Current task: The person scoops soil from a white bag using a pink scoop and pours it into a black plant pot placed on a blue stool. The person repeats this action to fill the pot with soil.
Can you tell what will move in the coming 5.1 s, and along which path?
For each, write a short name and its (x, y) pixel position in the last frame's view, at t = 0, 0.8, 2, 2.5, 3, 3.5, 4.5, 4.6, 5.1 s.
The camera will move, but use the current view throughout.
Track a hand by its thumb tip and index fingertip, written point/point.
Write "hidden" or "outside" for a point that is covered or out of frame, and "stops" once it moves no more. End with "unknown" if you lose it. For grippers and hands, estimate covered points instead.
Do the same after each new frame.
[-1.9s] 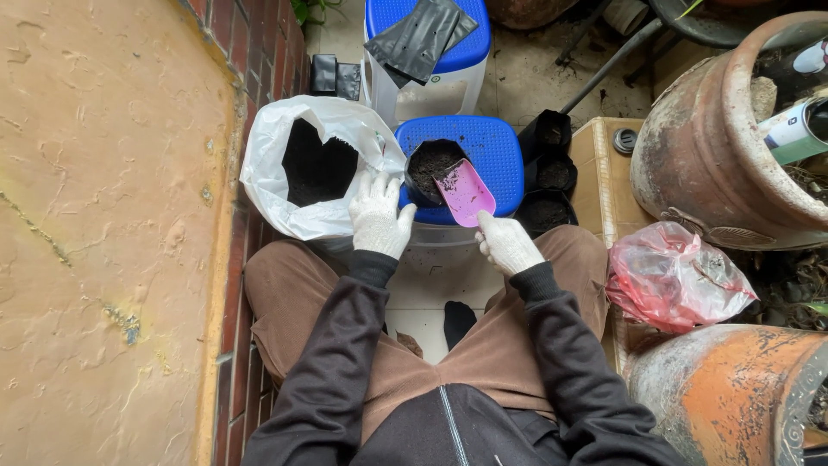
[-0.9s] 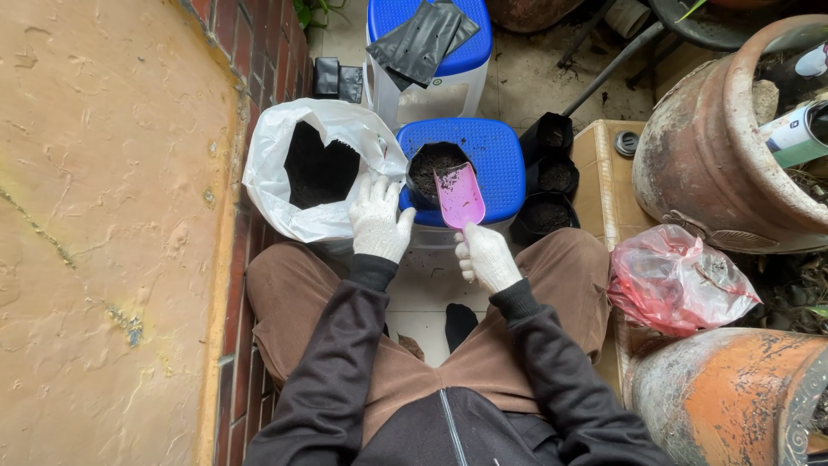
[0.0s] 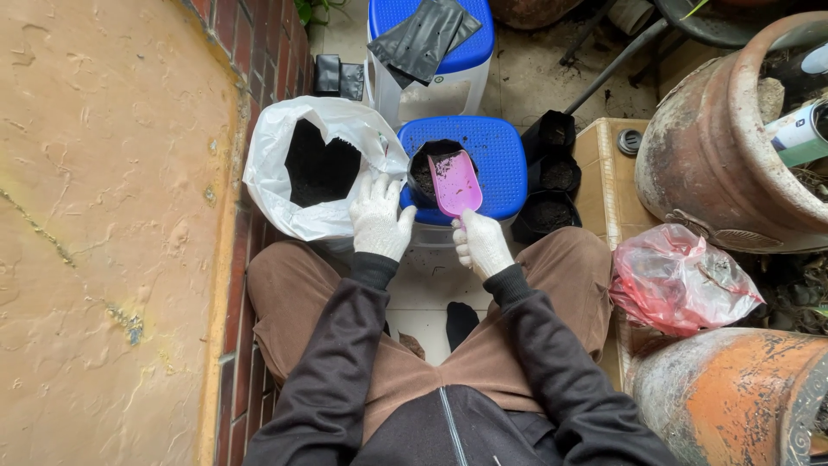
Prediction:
pink plastic scoop: (455, 183) (449, 177) (450, 189) (458, 196) (462, 199) (472, 172) (489, 158) stops
right hand: (462, 211)/(455, 225) (459, 204)/(451, 219) (466, 215)/(463, 235) (470, 225)/(472, 239) (471, 226)/(475, 242) (488, 199)/(484, 219) (498, 175)/(489, 198) (498, 177)/(486, 198) (497, 183)/(508, 188)

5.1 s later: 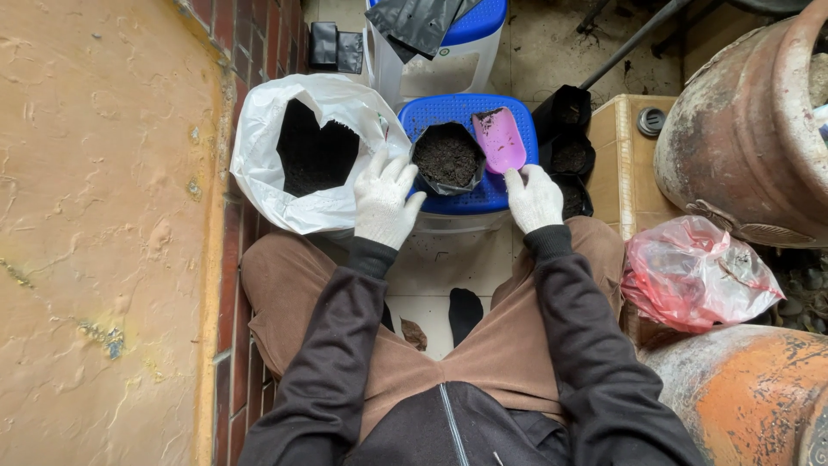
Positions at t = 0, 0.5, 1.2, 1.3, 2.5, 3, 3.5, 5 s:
pink plastic scoop: (499, 141) (499, 135) (499, 135) (499, 135) (499, 140) (512, 139) (479, 153) (455, 163)
left hand: (425, 191)/(416, 171) (432, 196)/(436, 175) (443, 188)/(438, 181) (447, 194)/(441, 176) (435, 195)/(423, 179) (427, 196)/(419, 182) (424, 196)/(415, 182) (421, 192)/(405, 172)
right hand: (506, 170)/(517, 174) (479, 179)/(482, 164) (460, 194)/(458, 186) (458, 193)/(457, 187) (505, 170)/(514, 189) (516, 170)/(512, 183) (494, 188)/(496, 204) (476, 194)/(483, 217)

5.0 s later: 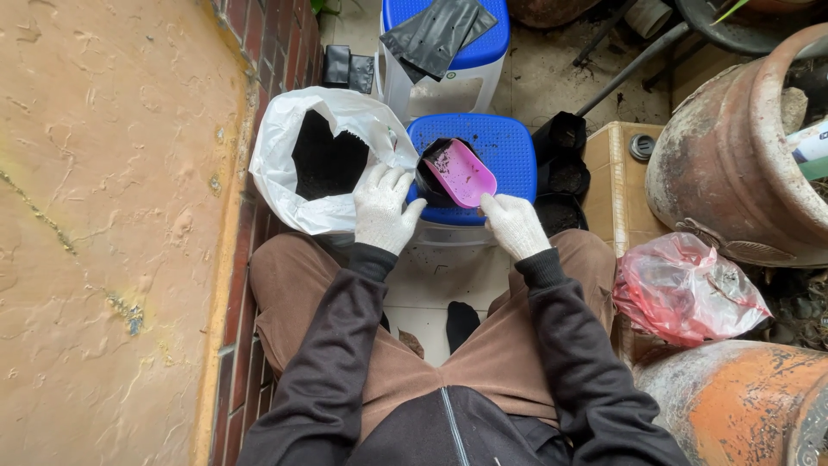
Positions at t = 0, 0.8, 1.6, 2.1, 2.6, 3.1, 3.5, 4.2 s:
pink plastic scoop: (461, 173) (473, 172) (487, 168) (493, 171) (489, 170) (490, 174) (481, 179) (478, 186)
left hand: (428, 198)/(414, 178) (440, 187)/(416, 175) (420, 168)/(418, 168) (429, 144)/(443, 139) (443, 181)/(428, 163) (424, 172)/(433, 160) (431, 152)/(436, 153) (431, 162)/(431, 164)
right hand: (480, 202)/(485, 225) (492, 200)/(492, 221) (507, 193)/(506, 214) (512, 197)/(517, 215) (509, 193)/(513, 211) (508, 191)/(521, 219) (501, 195)/(515, 223) (496, 207)/(506, 229)

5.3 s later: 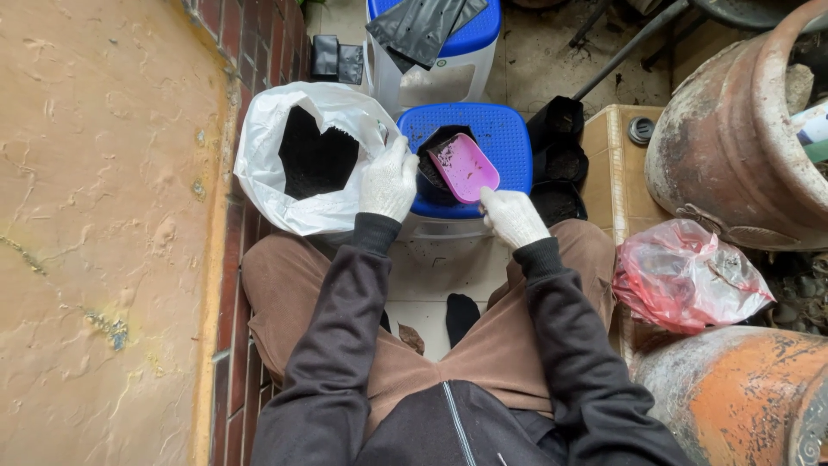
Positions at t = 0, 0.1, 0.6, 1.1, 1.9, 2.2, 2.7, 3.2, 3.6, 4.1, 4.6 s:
left hand: (414, 156)/(412, 148) (413, 158)/(409, 149) (400, 159)/(399, 151) (404, 163)/(398, 152) (402, 163)/(398, 164) (410, 171)/(399, 162) (403, 172)/(394, 162) (404, 176)/(393, 163) stops
right hand: (480, 195)/(479, 212) (480, 192)/(479, 211) (488, 190)/(494, 210) (470, 193)/(486, 216) (470, 193)/(479, 213) (478, 192)/(477, 211) (489, 190)/(493, 210) (483, 196)/(510, 223) (490, 196)/(514, 220) (480, 189)/(493, 216) (475, 189)/(485, 217)

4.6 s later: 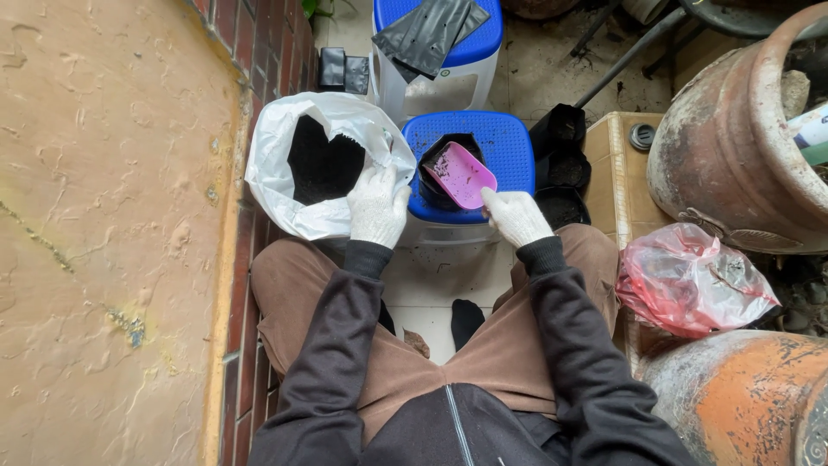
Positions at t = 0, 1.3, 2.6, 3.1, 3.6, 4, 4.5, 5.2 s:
pink plastic scoop: (461, 175) (470, 171) (366, 169) (352, 178) (359, 186) (353, 184) (349, 182) (344, 182)
left hand: (409, 186)/(397, 169) (395, 186)/(382, 176) (335, 196)/(313, 176) stops
right hand: (478, 194)/(489, 221) (486, 193)/(484, 212) (387, 185)/(394, 203) (369, 186)/(374, 198) (364, 182)/(375, 194) (360, 183)/(372, 195) (359, 184)/(372, 195) (351, 187)/(364, 200)

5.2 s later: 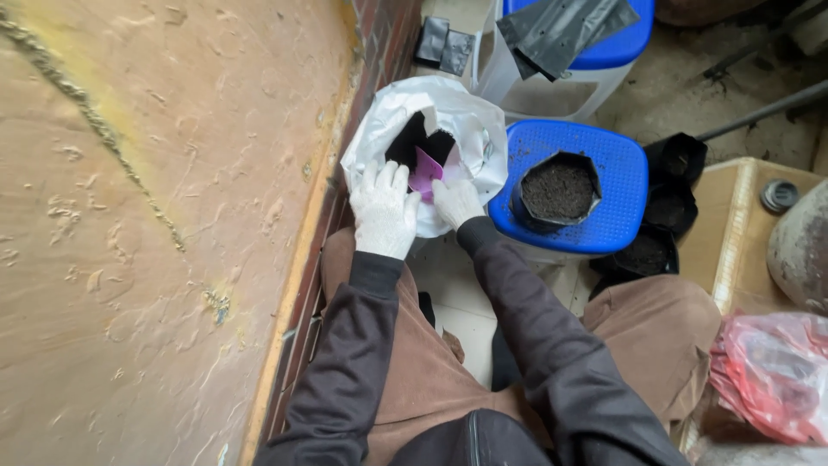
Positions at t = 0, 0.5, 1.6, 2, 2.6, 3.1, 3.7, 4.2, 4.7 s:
pink plastic scoop: (426, 173) (429, 173) (459, 180) (504, 197) (587, 213) (585, 205) stops
left hand: (421, 192)/(406, 167) (419, 191)/(405, 167) (428, 187)/(412, 161) (464, 194)/(452, 167) (530, 211)/(521, 191) (529, 212)/(522, 192) (527, 213)/(519, 191) stops
right hand: (433, 182)/(441, 196) (439, 188)/(440, 201) (488, 208)/(487, 229) (519, 231)/(514, 251) (599, 252)/(587, 262) (592, 242)/(584, 249) stops

